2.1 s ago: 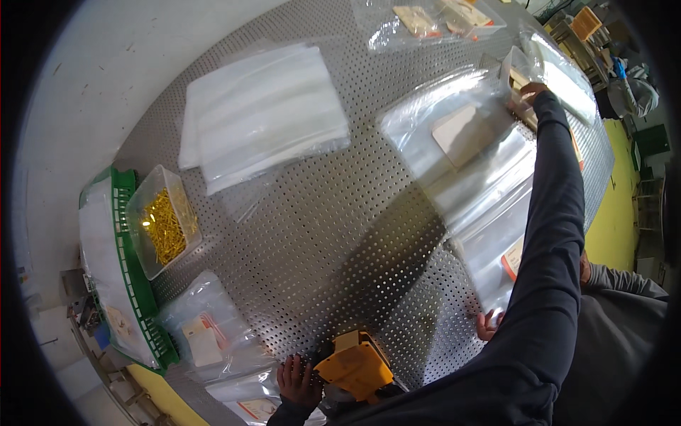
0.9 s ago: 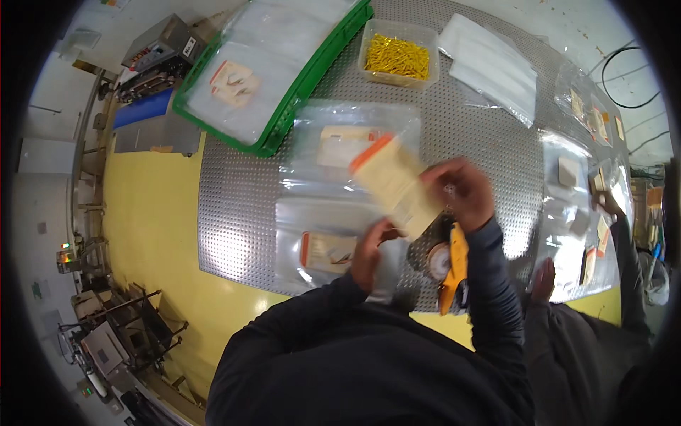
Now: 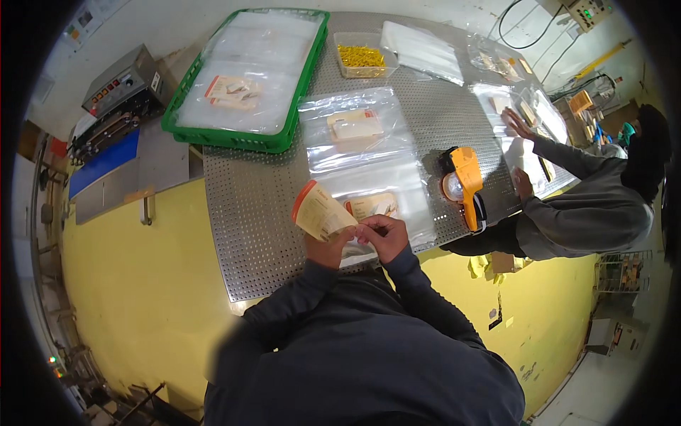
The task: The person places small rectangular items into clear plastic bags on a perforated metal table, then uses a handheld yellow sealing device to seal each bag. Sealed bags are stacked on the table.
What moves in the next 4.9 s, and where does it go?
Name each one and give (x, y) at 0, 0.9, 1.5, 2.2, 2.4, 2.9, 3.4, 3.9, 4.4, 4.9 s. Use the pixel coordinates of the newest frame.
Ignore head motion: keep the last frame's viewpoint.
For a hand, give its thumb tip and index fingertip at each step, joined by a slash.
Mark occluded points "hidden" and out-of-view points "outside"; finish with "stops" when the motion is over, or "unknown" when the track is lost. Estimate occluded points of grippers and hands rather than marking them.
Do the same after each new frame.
cream label with orange stripe: (322, 213) (347, 198) (368, 193) (387, 189) (369, 145) (395, 167) (398, 154) (400, 97) (365, 111) (354, 124)
yellow backing paper: hidden hidden hidden (400, 192) (445, 141) (447, 84) stops
left hand: (354, 230)/(343, 218) (366, 227)/(356, 206) (382, 225)/(373, 205) (365, 196)/(362, 195) (339, 176)/(336, 172) (373, 205)/(381, 197) (376, 186)/(383, 176) (344, 147)/(336, 132) (345, 149)/(325, 124) (348, 148)/(321, 122)
right hand: (360, 229)/(358, 227) (376, 229)/(373, 227) (394, 227)/(389, 226) (419, 193)/(417, 196) (466, 137)/(470, 136) (389, 180)/(378, 166) (406, 171)/(401, 167) (422, 119)/(420, 118) (385, 121)/(381, 123) (376, 126)/(374, 128)

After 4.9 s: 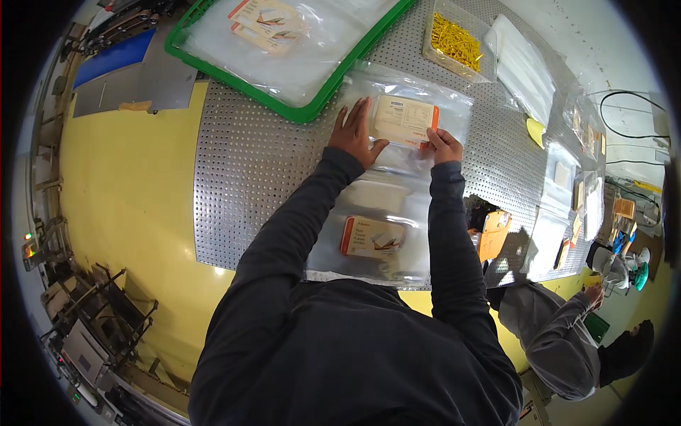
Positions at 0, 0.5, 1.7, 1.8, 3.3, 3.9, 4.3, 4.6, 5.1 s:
clear labeled plastic bag: (372, 234) (372, 234) (372, 234) (372, 234) (369, 227) (390, 113) (395, 123) (395, 123) hidden
clear labeled plastic bag: hidden hidden hidden hidden hidden (367, 225) (367, 225) (367, 227) (395, 120)
right hand: (429, 130)/(426, 130) (428, 130)/(425, 129) (434, 128)/(445, 131) (438, 118)/(448, 115) (427, 248)/(429, 247) (448, 250)/(448, 242) (437, 253)/(441, 246) stops

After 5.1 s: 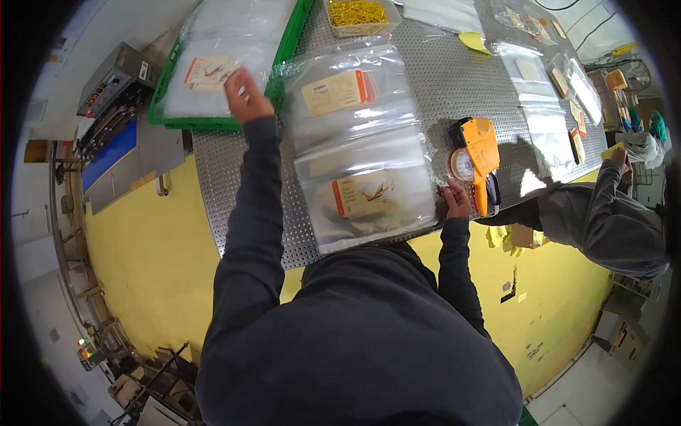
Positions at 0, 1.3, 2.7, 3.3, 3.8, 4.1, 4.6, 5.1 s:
yellow handheld labeling gun: (477, 155) (484, 174) (404, 194) (516, 160) (493, 202) (450, 202) (409, 201) (517, 155)
clear labeled plastic bag: (365, 193) (365, 193) (365, 193) (365, 193) (347, 113) (332, 99) stops
left hand: (254, 72)/(252, 69) (342, 223)/(332, 199) (349, 234)/(350, 214) (349, 231)/(348, 216) (255, 116)/(256, 112) (338, 222)/(334, 203) (346, 235)/(348, 212) (345, 220)/(342, 216)
right hand: (445, 190)/(447, 182) (460, 213)/(461, 200) (436, 208)/(436, 188) (497, 201)/(497, 187) (462, 245)/(462, 221) (452, 232)/(453, 215) (446, 213)/(445, 191) (501, 195)/(505, 183)

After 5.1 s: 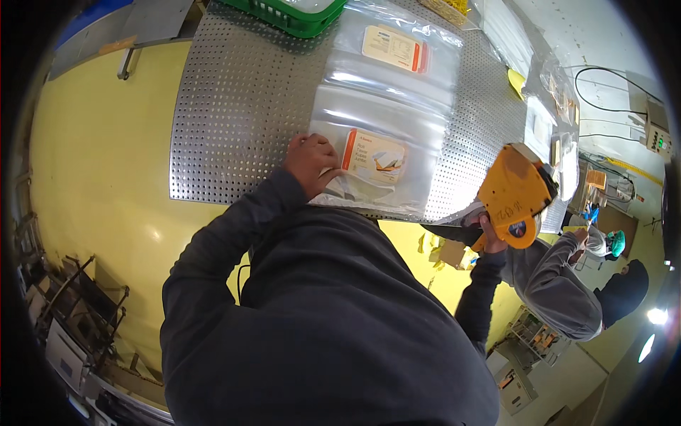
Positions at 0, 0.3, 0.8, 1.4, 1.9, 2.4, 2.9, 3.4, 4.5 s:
yellow handheld labeling gun: (516, 194) (501, 198) (406, 192) (497, 185) (467, 192) (400, 191) (501, 183) (426, 189) (493, 168)
clear labeled plastic bag: (375, 155) (405, 103) (395, 56) (395, 56) hidden hidden hidden hidden hidden
clear labeled plastic bag: hidden (375, 156) (375, 156) (375, 156) (409, 62) (395, 51) (395, 51) hidden hidden
clear labeled plastic bag: hidden hidden hidden hidden (374, 155) (374, 155) (376, 156) (407, 53) (407, 53)
clear labeled plastic bag: hidden hidden hidden hidden hidden hidden hidden (377, 157) (392, 100)
left hand: (340, 174)/(337, 168) (371, 46)/(369, 52) (325, 191)/(339, 169) (328, 184)/(331, 175) (316, 11)/(314, 5) (323, 191)/(334, 169) (336, 173)/(334, 166) (315, 68)/(314, 48) (353, 54)/(351, 54)
right hand: (484, 218)/(490, 210) (456, 221)/(462, 206) (429, 223)/(437, 206) (476, 217)/(484, 205) (446, 226)/(458, 211) (433, 211)/(438, 199) (476, 219)/(483, 204) (436, 229)/(447, 213) (458, 205)/(464, 192)

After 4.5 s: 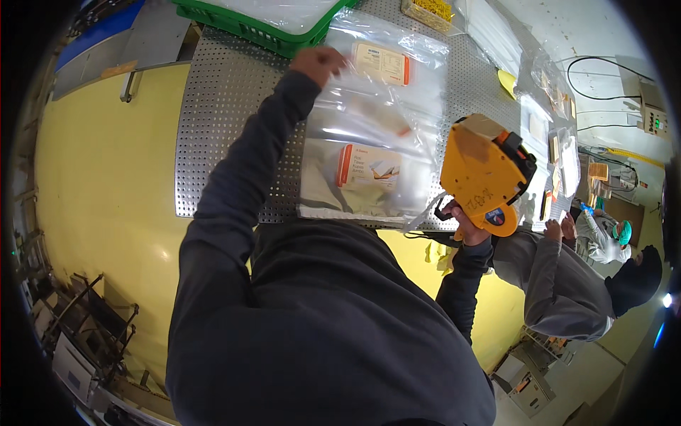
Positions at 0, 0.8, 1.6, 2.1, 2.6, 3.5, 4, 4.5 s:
yellow handheld labeling gun: (485, 170) (402, 189) (481, 189) (398, 205) (491, 176) (448, 195) (394, 196) (512, 189)
clear labeled plastic bag: (381, 114) (381, 65) hidden hidden hidden hidden hidden hidden
clear labeled plastic bag: (369, 168) (369, 168) (401, 74) (388, 68) (388, 68) hidden hidden hidden
clear labeled plastic bag: hidden hidden (369, 169) (369, 169) (371, 171) (383, 66) stops
left hand: (341, 72)/(339, 73) (323, 205)/(335, 184) (330, 16)/(325, 11) (325, 205)/(339, 175) (327, 192)/(334, 178) (333, 180)/(342, 157) (324, 206)/(335, 186) (345, 157)/(344, 155)
right hand: (454, 210)/(459, 197) (438, 215)/(444, 200) (455, 223)/(465, 208) (435, 223)/(435, 206) (482, 212)/(489, 200) (440, 231)/(449, 214) (441, 210)/(438, 199) (482, 219)/(486, 212)

